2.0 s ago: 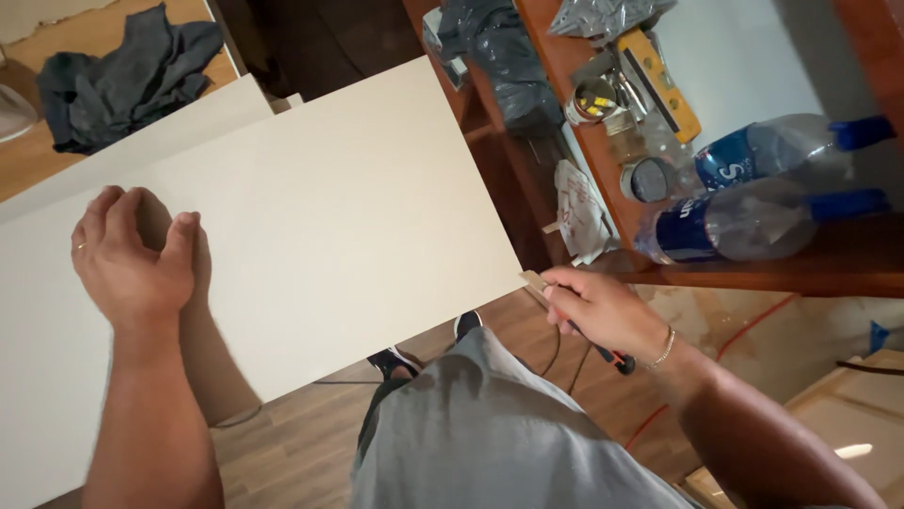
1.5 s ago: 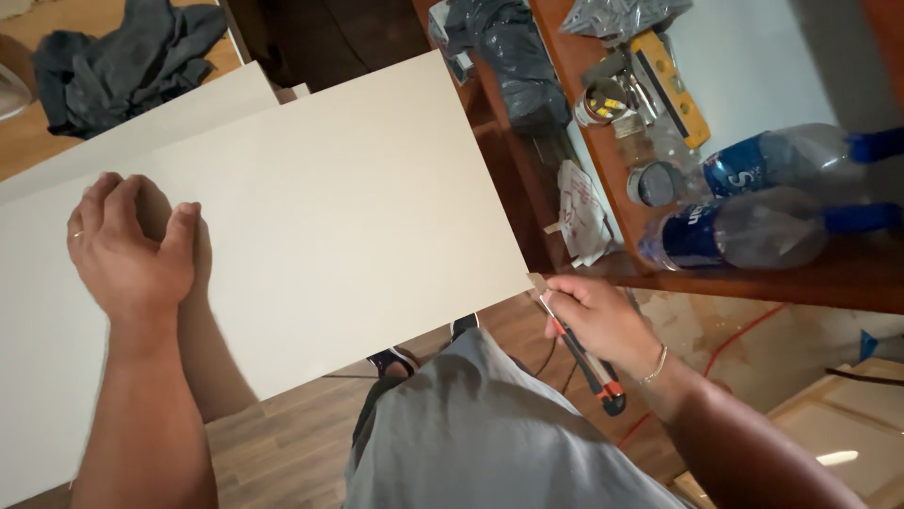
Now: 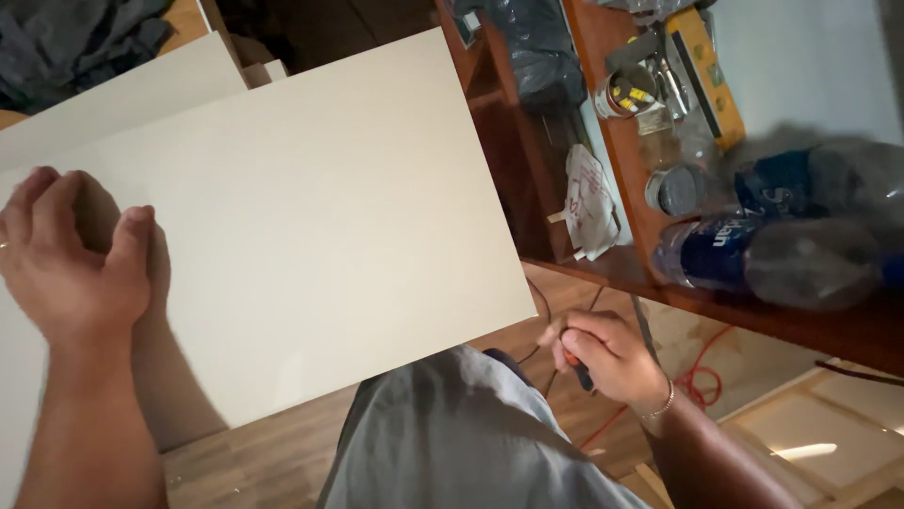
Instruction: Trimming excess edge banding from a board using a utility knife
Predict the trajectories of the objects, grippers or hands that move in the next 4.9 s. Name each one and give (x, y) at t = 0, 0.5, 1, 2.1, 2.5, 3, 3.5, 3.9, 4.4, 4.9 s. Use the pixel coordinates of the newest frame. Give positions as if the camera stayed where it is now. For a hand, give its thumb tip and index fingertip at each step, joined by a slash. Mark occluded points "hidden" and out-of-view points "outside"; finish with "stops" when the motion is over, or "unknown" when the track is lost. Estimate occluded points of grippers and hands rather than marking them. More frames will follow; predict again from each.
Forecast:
orange and black utility knife: (573, 359) (583, 366) (590, 352) (588, 355) (591, 357) (609, 372) (582, 362) (575, 370) (565, 364) (564, 366)
left hand: (136, 215)/(81, 181) (136, 213)/(78, 178) (138, 212)/(80, 179) (135, 212)/(81, 179) (135, 212)/(77, 179) (134, 213)/(80, 179) (323, 247)/(293, 246) (502, 346)/(487, 274) (392, 296)/(375, 236) (185, 216)/(143, 162)
right hand: (568, 329)/(542, 340) (556, 317)/(558, 348) (553, 312)/(562, 340) (550, 312)/(561, 341) (549, 312)/(560, 342) (584, 312)/(579, 339) (591, 321)/(576, 329) (554, 346)/(537, 332) (548, 318)/(555, 350) (544, 318)/(539, 341)

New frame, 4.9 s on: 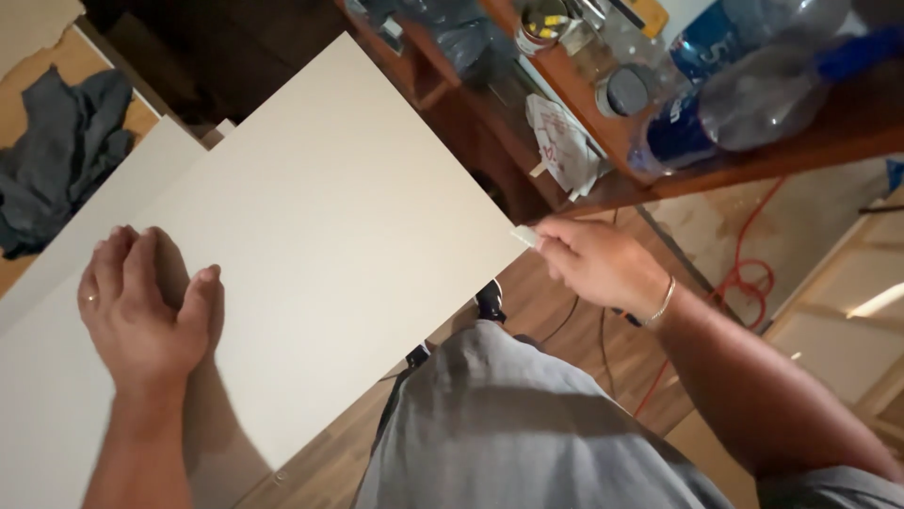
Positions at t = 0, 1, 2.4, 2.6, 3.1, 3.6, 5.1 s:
orange and black utility knife: (579, 276) (575, 302) (529, 335) (547, 315) (549, 311) (546, 314) (535, 323)
left hand: (203, 270)/(152, 237) (204, 271)/(148, 239) (201, 271)/(146, 237) (203, 273)/(146, 240) (202, 275)/(144, 241) (200, 274)/(144, 241) (189, 294)/(145, 258)
right hand: (545, 240)/(549, 263) (545, 256)/(540, 280) (512, 279)/(494, 291) (532, 259)/(516, 277) (537, 256)/(525, 274) (536, 255)/(521, 274) (526, 267)/(511, 282)

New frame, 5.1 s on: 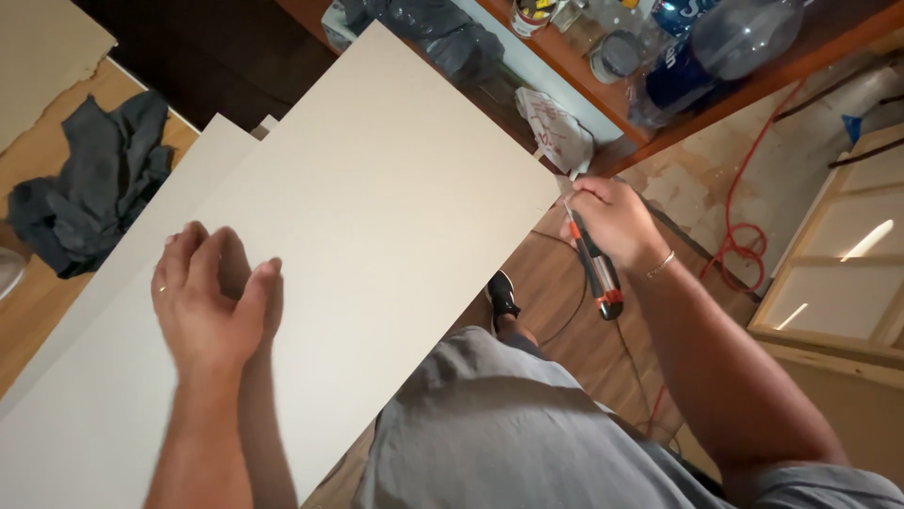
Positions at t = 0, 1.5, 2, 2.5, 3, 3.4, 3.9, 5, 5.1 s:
orange and black utility knife: (589, 250) (594, 257) (589, 261) (579, 271) (553, 300) (590, 259) (589, 261) (561, 295) (571, 278)
left hand: (267, 269)/(223, 239) (203, 313)/(155, 293) stops
right hand: (574, 200)/(561, 218) (575, 201)/(559, 218) (571, 209)/(553, 228) (561, 218)/(548, 239) (532, 248)/(518, 268) (570, 208)/(555, 225) (567, 212)/(557, 233) (543, 245)/(524, 260) (554, 229)/(535, 243)

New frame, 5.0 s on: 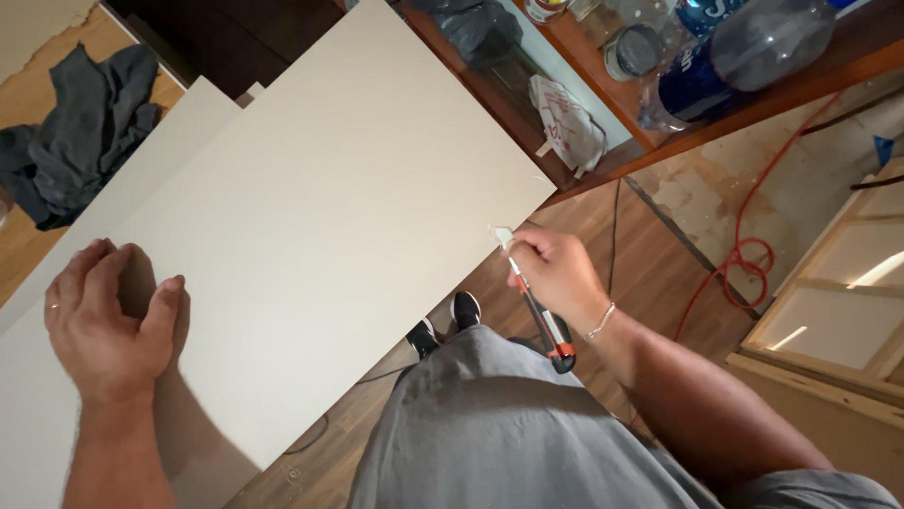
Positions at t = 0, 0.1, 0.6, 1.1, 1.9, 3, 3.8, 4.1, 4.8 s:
orange and black utility knife: (535, 301) (548, 285) (545, 294) (534, 304) (581, 255) (564, 277) (537, 298) (520, 304) (508, 320)
right hand: (523, 248)/(502, 261) (537, 232)/(516, 244) (532, 240)/(513, 255) (522, 251)/(505, 267) (570, 206)/(555, 224) (538, 226)/(529, 240) (518, 247)/(507, 267) (515, 251)/(500, 265) (502, 266)/(486, 266)

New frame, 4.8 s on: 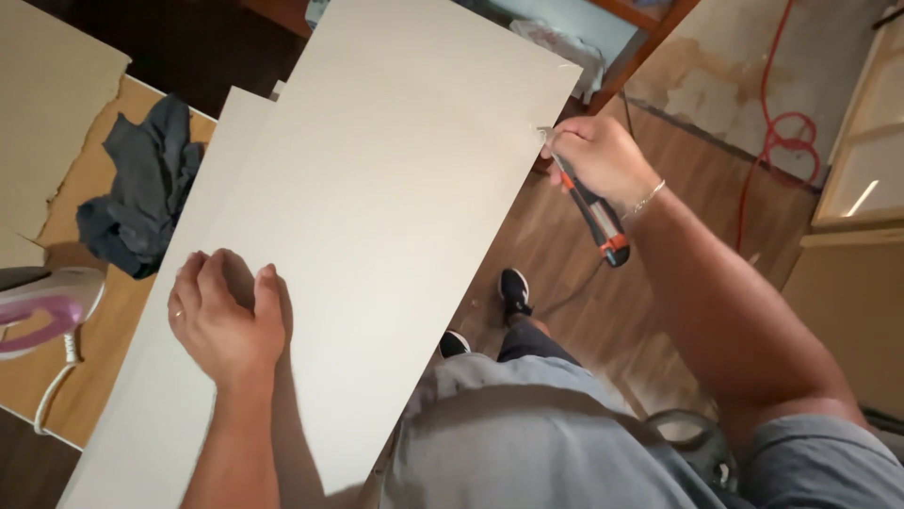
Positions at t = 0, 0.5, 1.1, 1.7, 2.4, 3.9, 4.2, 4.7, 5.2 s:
orange and black utility knife: (583, 199) (586, 208) (571, 236) (538, 285) (517, 327) (453, 441) (446, 455) (423, 497) outside
left hand: (269, 271)/(220, 255) (271, 272)/(219, 257) (270, 274)/(217, 259) (269, 273)/(216, 258) (214, 486)/(168, 433) (206, 490)/(157, 439) (212, 489)/(161, 433) (210, 492)/(159, 434) (198, 498)/(153, 446)
right hand: (561, 147)/(544, 157) (557, 155)/(541, 165) (537, 186)/(527, 196) (507, 233)/(496, 241) (494, 275)/(477, 291) (432, 393)/(416, 403) (413, 409)/(407, 410) (389, 450)/(383, 451) (368, 506)/outside

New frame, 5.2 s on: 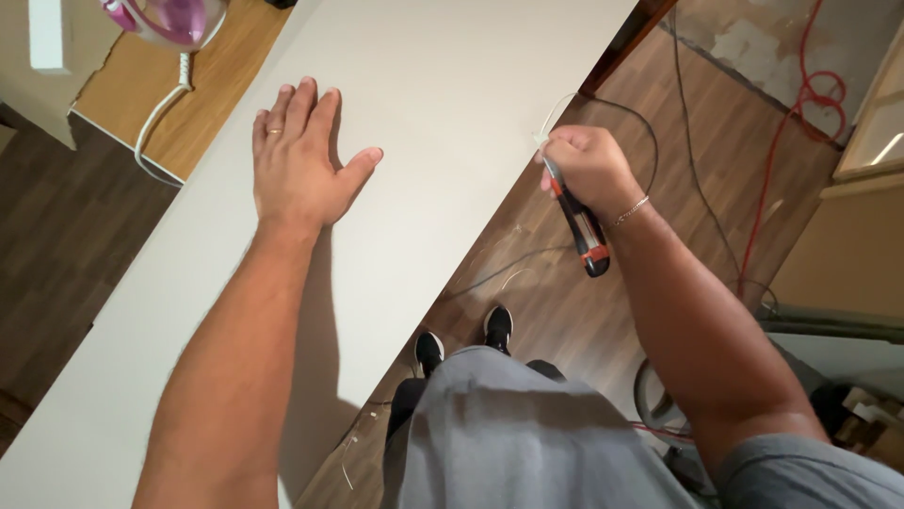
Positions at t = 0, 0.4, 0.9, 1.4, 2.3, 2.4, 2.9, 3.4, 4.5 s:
orange and black utility knife: (572, 209) (554, 234) (533, 264) (514, 288) (492, 307) (502, 303) (620, 262) (663, 229) outside
left hand: (375, 153)/(333, 96) (374, 153)/(332, 96) (375, 152)/(332, 94) (373, 152)/(332, 96) (370, 149)/(334, 110) (376, 154)/(343, 121) (505, 207)/(495, 206) (513, 216)/(512, 198) (353, 124)/(303, 103)
right hand: (558, 155)/(541, 169) (536, 178)/(523, 194) (515, 207)/(505, 225) (500, 233)/(494, 257) (488, 250)/(477, 266) (498, 249)/(485, 261) (606, 207)/(593, 219) (654, 168)/(644, 181) outside

